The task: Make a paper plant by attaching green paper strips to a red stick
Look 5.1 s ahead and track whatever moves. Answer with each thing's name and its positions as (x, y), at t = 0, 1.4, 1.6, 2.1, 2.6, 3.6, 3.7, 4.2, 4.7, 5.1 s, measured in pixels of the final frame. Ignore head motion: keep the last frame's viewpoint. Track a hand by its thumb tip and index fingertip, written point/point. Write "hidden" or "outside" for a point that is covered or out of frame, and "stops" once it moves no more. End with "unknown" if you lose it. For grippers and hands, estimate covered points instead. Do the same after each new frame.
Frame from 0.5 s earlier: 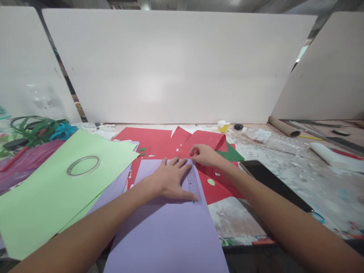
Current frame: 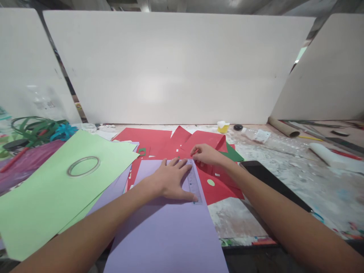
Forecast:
right hand: (195, 159)/(192, 157) (195, 160)/(192, 157) (196, 160)/(192, 157) (195, 160)/(192, 157) (196, 160)/(191, 155) (195, 160)/(192, 154) (196, 162)/(192, 155) (195, 162)/(192, 155) (195, 165)/(192, 157) (198, 168)/(194, 159)

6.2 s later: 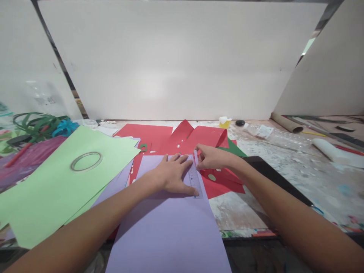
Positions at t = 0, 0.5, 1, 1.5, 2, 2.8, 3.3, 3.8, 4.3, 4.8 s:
purple paper sheet: (168, 215) (168, 215) (168, 215) (168, 215) (168, 215) (168, 215) (168, 215) (168, 215) (167, 191) (168, 187)
clear plastic ruler: (194, 177) (195, 178) (194, 178) (194, 178) (194, 178) (194, 178) (194, 178) (195, 178) (189, 162) (188, 157)
thin purple paper strip: (196, 159) (196, 162) (196, 162) (195, 163) (197, 163) (197, 170) (197, 175) (196, 174) (188, 163) (190, 154)
left hand: (200, 197)/(194, 164) (200, 197)/(194, 165) (200, 196)/(194, 165) (201, 196)/(194, 166) (201, 196)/(195, 162) (201, 196)/(196, 167) (201, 196)/(197, 167) (201, 196)/(196, 167) (184, 187)/(182, 154) (191, 186)/(190, 158)
right hand: (201, 169)/(195, 157) (200, 173)/(194, 159) (201, 175)/(196, 163) (202, 180)/(194, 165) (204, 182)/(197, 169) unknown

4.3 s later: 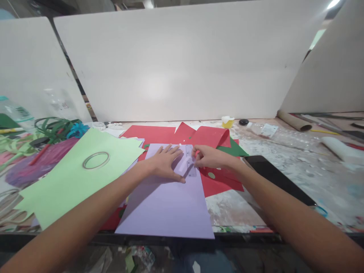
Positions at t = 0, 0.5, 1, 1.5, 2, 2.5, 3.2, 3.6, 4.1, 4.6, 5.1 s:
purple paper sheet: (169, 188) (170, 185) (170, 172) (170, 176) (170, 171) stops
clear plastic ruler: (191, 161) (189, 156) (188, 152) (191, 162) (190, 161) (193, 176) (193, 181) stops
thin purple paper strip: (189, 162) (191, 153) (191, 151) (191, 150) (189, 159) (185, 157) (189, 163) stops
left hand: (185, 184)/(183, 153) (191, 183)/(191, 157) (189, 180)/(191, 155) (195, 174)/(193, 157) (193, 176)/(191, 155) (197, 183)/(195, 158) (197, 190)/(197, 163) stops
right hand: (198, 168)/(195, 160) (198, 162)/(196, 153) (197, 159)/(196, 151) (196, 160)/(195, 152) (196, 159)/(195, 152) (196, 159)/(195, 152) (198, 163)/(194, 155) stops

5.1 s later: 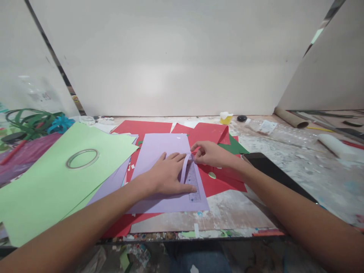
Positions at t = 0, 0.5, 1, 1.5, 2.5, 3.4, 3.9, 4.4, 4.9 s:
clear plastic ruler: (192, 181) (193, 182) (192, 181) (192, 182) (196, 189) (190, 182) stops
thin purple paper strip: (186, 162) (188, 164) (187, 163) (184, 161) (187, 167) (196, 169) (196, 170) (210, 175) (206, 159)
left hand: (197, 191)/(195, 161) (197, 192)/(194, 162) (197, 191)/(195, 164) (197, 191)/(195, 163) (192, 190)/(182, 180) (196, 181)/(184, 182) (194, 180)/(184, 183) (191, 182)/(185, 188) (197, 188)/(194, 179)
right hand: (198, 163)/(192, 153) (198, 166)/(192, 157) (200, 169)/(193, 162) (200, 171)/(193, 164) (200, 170)/(195, 165) (200, 171)/(204, 173) (200, 173)/(202, 175) (205, 174)/(200, 176) (203, 149)/(211, 155)

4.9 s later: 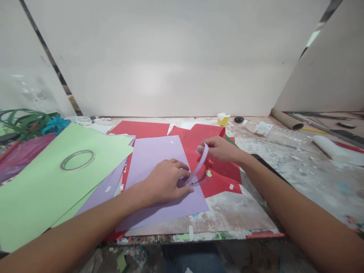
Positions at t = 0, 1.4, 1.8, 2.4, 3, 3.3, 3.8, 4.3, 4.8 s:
purple paper sheet: (160, 180) (160, 180) (160, 180) (160, 180) (160, 180) (160, 180) (161, 181) (163, 176) (170, 201)
clear plastic ruler: (184, 184) (177, 184) (177, 184) (177, 184) (177, 184) (177, 184) (178, 183) (179, 181) (194, 167)
thin purple paper strip: (201, 162) (181, 145) (160, 124) (191, 131) (184, 127) (180, 128) (180, 139) stops
thin white tape roll: hidden hidden hidden hidden (216, 106) (201, 137) (204, 138) stops
left hand: (193, 190)/(190, 181) (178, 164)/(196, 149) (160, 129)/(177, 127) (194, 145)/(201, 136) (187, 141)/(193, 140) (186, 140)/(192, 136) (168, 177)/(168, 157) (162, 199)/(163, 169) (166, 216)/(166, 202)
right hand: (199, 151)/(207, 156) (193, 159)/(195, 163) (220, 147)/(215, 147) (207, 138)/(202, 137) (216, 113)/(217, 116) (200, 143)/(202, 146) (194, 179)/(198, 179) (195, 188)/(202, 185) (201, 167)/(192, 161)

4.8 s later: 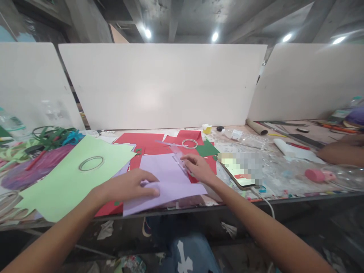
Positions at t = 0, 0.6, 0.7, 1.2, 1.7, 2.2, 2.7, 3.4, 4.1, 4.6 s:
purple paper sheet: (162, 182) (166, 187) (165, 202) stops
clear plastic ruler: (181, 163) (175, 170) (175, 169) (176, 179) (176, 178) (175, 175) (176, 175) (177, 175) (175, 181) (175, 181)
left hand: (159, 189)/(160, 185) (169, 162)/(169, 159) (171, 161)/(171, 154) (174, 175)/(172, 157) (174, 174)/(172, 156) (173, 171)/(171, 157) (173, 172)/(173, 156) (176, 176)/(175, 157) (173, 180)/(175, 156) (174, 180)/(174, 156)
right hand: (185, 162)/(179, 160) (227, 153)/(229, 160) (229, 152)/(230, 161) (193, 147)/(197, 153) (182, 155)/(180, 157) (245, 163)/(244, 164) (243, 167)/(246, 170) (241, 165)/(247, 168) (181, 165)/(181, 158) (177, 155)/(176, 156)

